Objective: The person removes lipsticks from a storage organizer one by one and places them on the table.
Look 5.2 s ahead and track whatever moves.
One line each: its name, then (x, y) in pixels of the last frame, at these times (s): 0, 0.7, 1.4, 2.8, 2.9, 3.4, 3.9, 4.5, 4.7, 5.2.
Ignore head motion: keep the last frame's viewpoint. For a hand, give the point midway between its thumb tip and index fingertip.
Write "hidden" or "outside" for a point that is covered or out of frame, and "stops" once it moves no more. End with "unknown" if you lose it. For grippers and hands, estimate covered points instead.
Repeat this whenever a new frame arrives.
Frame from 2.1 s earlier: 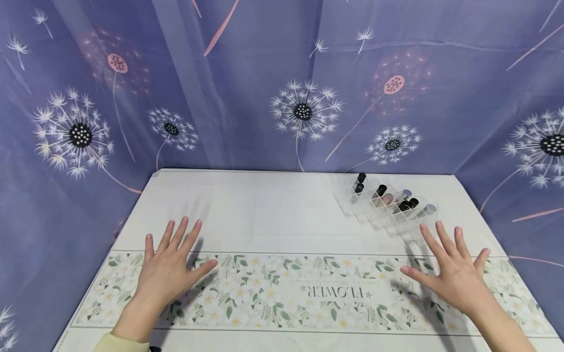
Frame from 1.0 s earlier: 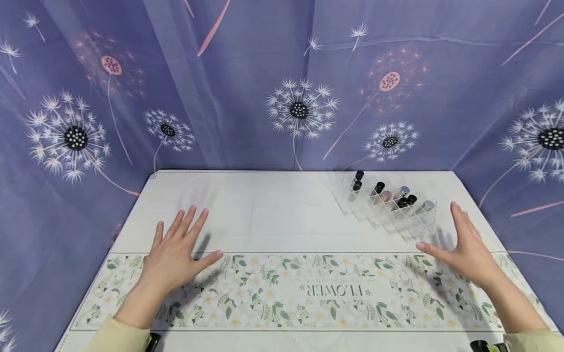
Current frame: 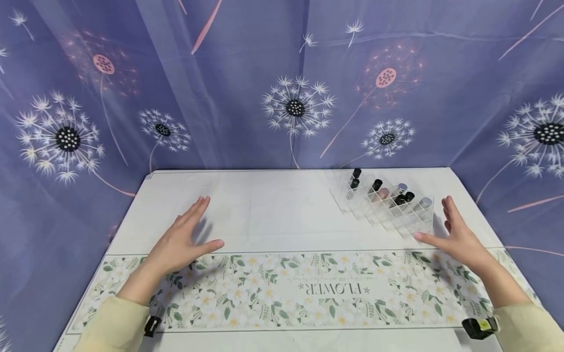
clear plastic lipstick organizer: (382, 203) (382, 203) (381, 202) (361, 203) (356, 203) (338, 206) (321, 207) (304, 208) stops
black lipstick tube: (355, 175) (355, 175) (355, 175) (335, 178) (330, 179) (310, 184) (292, 187) (275, 188) stops
black lipstick tube: (353, 187) (353, 187) (353, 187) (333, 190) (329, 191) (310, 197) (293, 200) (276, 202) stops
black lipstick tube: (375, 187) (375, 187) (375, 187) (355, 188) (351, 189) (332, 192) (314, 194) (297, 195) stops
left hand: (218, 220) (223, 217) (228, 216) (232, 216) (232, 216) (231, 214) (232, 210) (232, 204) (234, 201) (252, 190)
right hand: (437, 214) (430, 210) (427, 210) (405, 206) (402, 206) (382, 206) (364, 204) (346, 203) (343, 203) unknown

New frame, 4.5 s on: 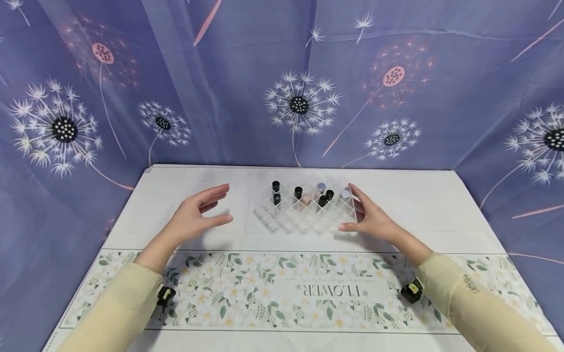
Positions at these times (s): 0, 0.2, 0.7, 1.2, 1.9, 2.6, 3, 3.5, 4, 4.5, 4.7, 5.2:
black lipstick tube: (276, 187) (273, 187) (272, 187) (272, 188) (272, 188) (272, 188) (272, 188) (272, 187) (272, 182) (267, 181) (265, 183) (258, 194)
left hand: (232, 202) (234, 199) (252, 188) (267, 182) (275, 182) (277, 184) (277, 185) (278, 184) (279, 176) (274, 173) (271, 176) (263, 187)

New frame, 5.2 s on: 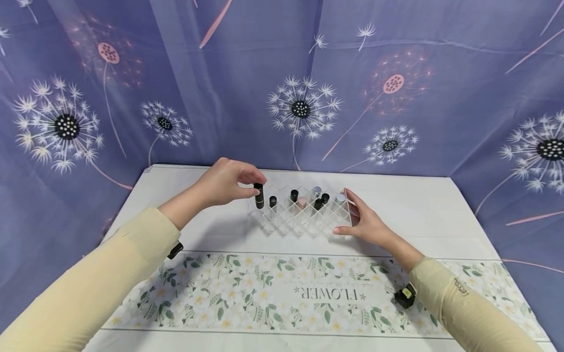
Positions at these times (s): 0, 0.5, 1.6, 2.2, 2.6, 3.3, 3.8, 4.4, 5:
black lipstick tube: (259, 196) (251, 213) (241, 245) (241, 248) stops
left hand: (264, 188) (256, 206) (245, 239) (245, 244) (245, 247) (245, 245) (245, 242) (246, 224) (259, 203)

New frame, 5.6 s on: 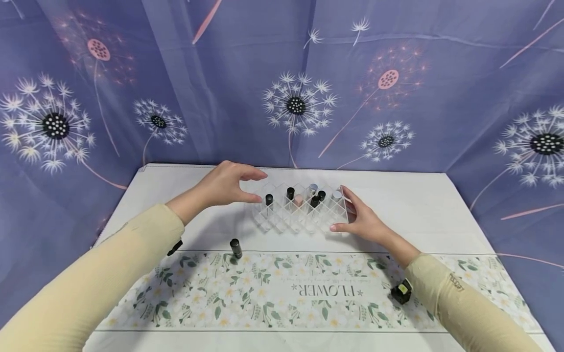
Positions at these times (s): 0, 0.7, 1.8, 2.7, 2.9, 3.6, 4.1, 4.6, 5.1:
black lipstick tube: (269, 201) (269, 201) (269, 201) (269, 200) (269, 198) (266, 193) (262, 206) (258, 229) (259, 241)
left hand: (267, 189) (271, 193) (273, 199) (273, 199) (274, 197) (271, 189) (265, 201) (262, 224) (264, 237)

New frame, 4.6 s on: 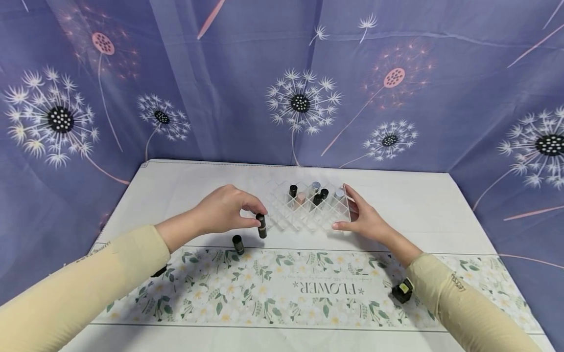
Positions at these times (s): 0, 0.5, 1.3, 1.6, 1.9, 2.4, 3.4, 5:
black lipstick tube: (262, 226) (262, 238) (262, 243) stops
left hand: (265, 221) (267, 235) (267, 241) (266, 242) (265, 242) (265, 241) (284, 209) (296, 186)

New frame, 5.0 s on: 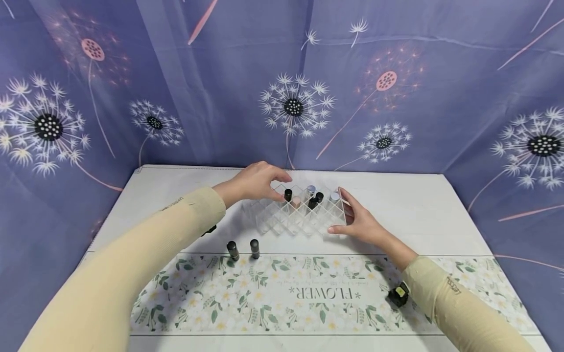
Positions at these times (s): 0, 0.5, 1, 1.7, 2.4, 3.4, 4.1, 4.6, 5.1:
black lipstick tube: (288, 196) (288, 196) (288, 196) (288, 195) (286, 190) (279, 227) (277, 246) stops
left hand: (291, 190) (290, 192) (293, 195) (293, 192) (292, 185) (285, 222) (283, 245) stops

